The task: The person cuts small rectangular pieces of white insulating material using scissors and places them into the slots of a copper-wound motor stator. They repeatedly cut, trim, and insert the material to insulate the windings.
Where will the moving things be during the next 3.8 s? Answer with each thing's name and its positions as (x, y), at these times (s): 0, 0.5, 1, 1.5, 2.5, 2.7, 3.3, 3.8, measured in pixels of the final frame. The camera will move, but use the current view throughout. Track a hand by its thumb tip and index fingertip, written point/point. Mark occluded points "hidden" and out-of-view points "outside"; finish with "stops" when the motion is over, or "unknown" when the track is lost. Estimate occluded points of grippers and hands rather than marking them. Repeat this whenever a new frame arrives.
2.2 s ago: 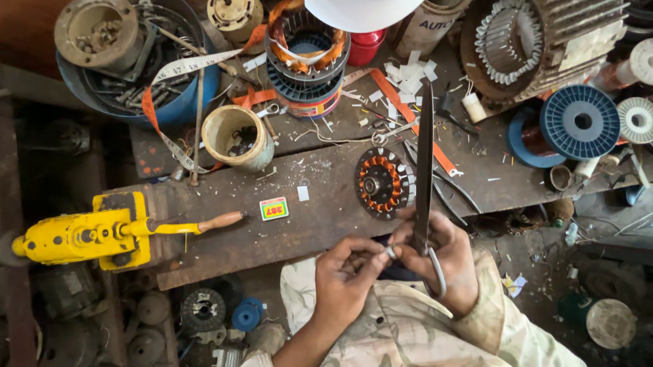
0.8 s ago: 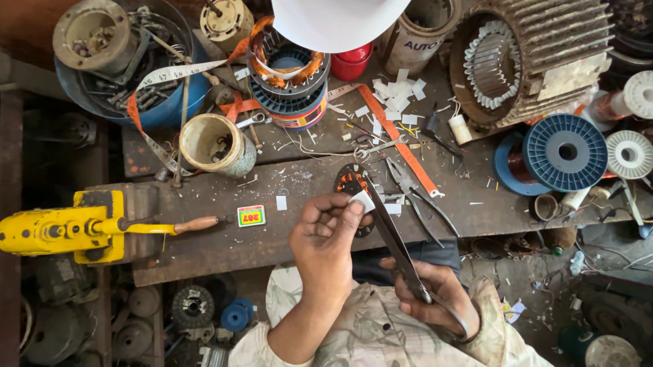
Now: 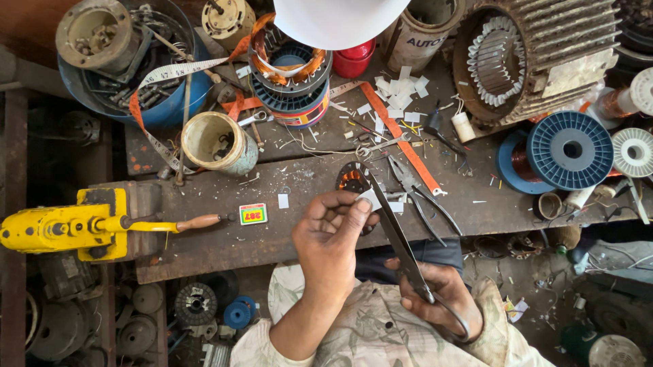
large metal scissors: (406, 259) (406, 259) (408, 254) (403, 265) (401, 265) (402, 266) (402, 265) (433, 243)
white insulation paper piece: (369, 200) (368, 200) (361, 201) (353, 199) (358, 207) (358, 206) (359, 205) (352, 207)
left hand: (362, 205)/(356, 198) (361, 205)/(356, 199) (356, 205)/(351, 196) (345, 209)/(344, 193) (350, 213)/(347, 198) (350, 212)/(347, 197) (351, 211)/(348, 197) (348, 216)/(343, 199)
right hand: (405, 305)/(391, 265) (408, 308)/(391, 266) (404, 301)/(393, 266) (400, 312)/(388, 268) (403, 312)/(388, 273) (404, 312)/(387, 273) (402, 309)/(388, 275) (417, 276)/(421, 235)

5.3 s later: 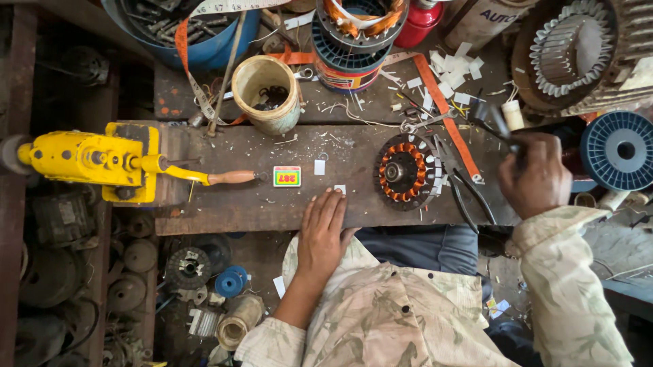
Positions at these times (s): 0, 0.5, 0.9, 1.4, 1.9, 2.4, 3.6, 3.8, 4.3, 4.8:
large metal scissors: (507, 138) (557, 222) (521, 245) (458, 256) (441, 260) (403, 246) (470, 251) (497, 245) stops
white insulation paper piece: (340, 190) (343, 198) (347, 217) (345, 206) (341, 209) (339, 208) (359, 218) (394, 240) (412, 263) (412, 271)
left hand: (358, 229)/(344, 197) (346, 206)/(347, 183) (345, 217)/(353, 204) (349, 210)/(342, 198) (345, 210)/(342, 202) (343, 211)/(337, 204) (354, 221)/(354, 213) (381, 249)/(378, 240) (410, 270)/(406, 259) (409, 271)/(406, 268)
right hand: (511, 156)/(519, 146) (579, 214)/(594, 207) (531, 240)/(543, 231) (453, 258)/(458, 246) (437, 265)/(438, 250) (407, 258)/(404, 242) (406, 263)/(406, 246) (407, 249)/(419, 229) (425, 264)/(434, 253) (419, 273)/(425, 263)

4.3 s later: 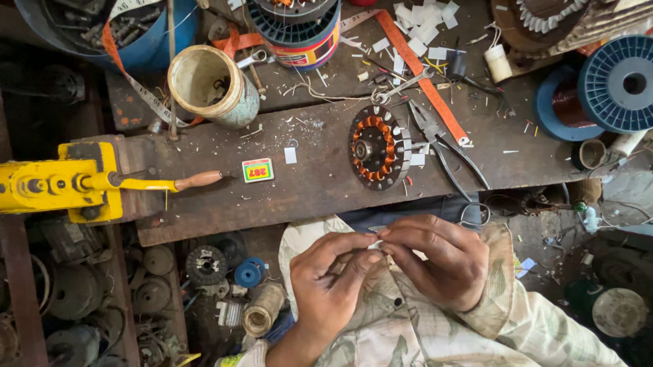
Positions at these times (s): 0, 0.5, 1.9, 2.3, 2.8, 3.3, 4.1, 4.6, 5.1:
large metal scissors: (467, 215) (467, 215) (434, 239) (409, 215) (410, 218) (411, 215) (418, 228) (437, 261) (428, 252)
white insulation paper piece: (374, 245) (374, 253) (329, 191) (335, 188) (338, 192) (335, 194) (332, 195) (331, 192) (326, 190)
left hand: (375, 251)/(370, 241) (371, 253)/(367, 250) (347, 222)/(333, 197) (337, 228)/(340, 200) (341, 227)/(343, 201) (334, 202)/(332, 182) (328, 198)/(335, 185) (330, 194)/(332, 180) (326, 193)/(323, 188)
right hand: (388, 244)/(392, 232) (383, 253)/(385, 243) (391, 229)/(390, 220) (373, 221)/(360, 194) (373, 217)/(362, 189) (372, 222)/(360, 198) (374, 241)/(365, 218) (404, 259)/(393, 238) (391, 251)/(378, 228)

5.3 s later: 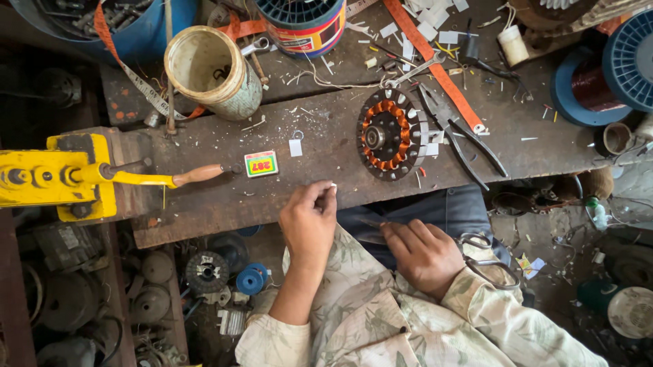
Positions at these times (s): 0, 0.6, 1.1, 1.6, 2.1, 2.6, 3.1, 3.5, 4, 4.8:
large metal scissors: (439, 246) (409, 218) (406, 219) (408, 226) (405, 229) (398, 242) (401, 236) (401, 228) (401, 252) hidden
white insulation paper piece: (333, 186) (334, 188) (334, 184) (336, 185) (335, 186) (334, 185) (335, 189) (333, 187) (327, 211) (417, 221)
left hand: (333, 188)/(329, 183) (335, 191)/(325, 172) (338, 187)/(319, 178) (330, 217)/(330, 193) (333, 215)/(332, 184) (324, 211)/(342, 187) (329, 218)/(333, 195) (330, 217)/(331, 195) (322, 219)/(321, 215) (409, 231)/(406, 216)
right hand: (402, 248)/(386, 225) (378, 222)/(366, 195) (366, 205)/(370, 196) (376, 223)/(367, 202) (367, 229)/(361, 209) (358, 232)/(356, 219) (369, 229)/(361, 207) (368, 218)/(364, 200) (367, 255)/(366, 235) (427, 223)/(431, 203)

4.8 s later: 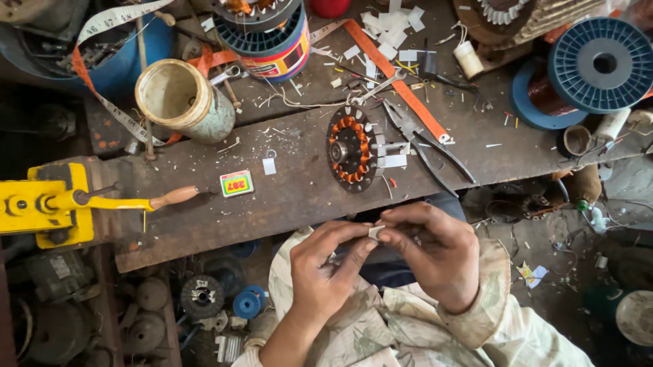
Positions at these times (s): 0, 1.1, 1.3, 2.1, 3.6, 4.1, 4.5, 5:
small copper-wound stator: (355, 148) (356, 148) (356, 147) (355, 151) (356, 154) (347, 174) (354, 153) (355, 145)
white insulation paper piece: (377, 232) (383, 153) (383, 161) (382, 164) hidden hidden hidden hidden
left hand: (369, 243)/(365, 229) (380, 172)/(359, 142) (382, 173)/(366, 143) (383, 185)/(365, 154) (363, 163)/(355, 155) (339, 193)/(325, 174) (347, 165)/(334, 139) (349, 156)/(343, 147)
right hand: (388, 235)/(389, 215) (394, 162)/(393, 149) (390, 164)/(391, 154) (392, 166)/(388, 158) (373, 189)/(386, 167) (403, 123)/(404, 109) (397, 80)/(401, 73) (440, 145)/(438, 134)

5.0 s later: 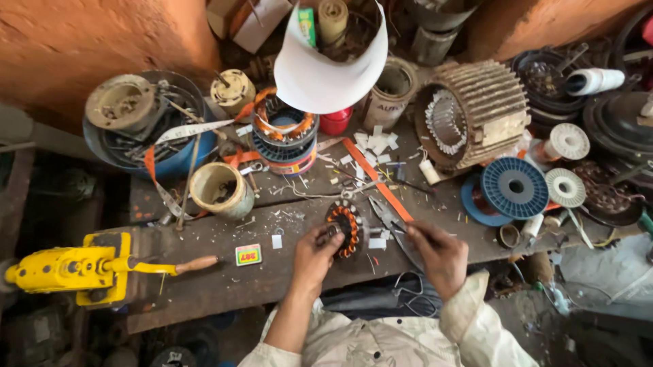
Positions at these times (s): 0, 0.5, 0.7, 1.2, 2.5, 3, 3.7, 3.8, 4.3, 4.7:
large metal scissors: (386, 296) (386, 296) (386, 296) (386, 296) (400, 295) (400, 289) (443, 260) (446, 249) (442, 234) (454, 230)
white insulation paper piece: hidden (407, 263) (390, 262) (345, 261) (368, 251) (371, 251) (358, 251) (358, 250) (340, 255) (322, 278)
left hand: (340, 236)/(336, 228) (343, 239)/(334, 226) (340, 249)/(321, 231) (342, 265)/(344, 253) (364, 260)/(358, 248) (369, 257)/(364, 247) (350, 253)/(348, 244) (351, 254)/(347, 243) (349, 262)/(335, 248) (331, 281)/(319, 274)
right hand: (413, 233)/(412, 225) (413, 272)/(415, 252) (399, 268)/(394, 263) (423, 315)/(413, 294) (410, 358)/(390, 300) (406, 342)/(396, 297) (435, 294)/(443, 260) (439, 293)/(441, 258) (442, 270)/(463, 240) (464, 263)/(470, 233)

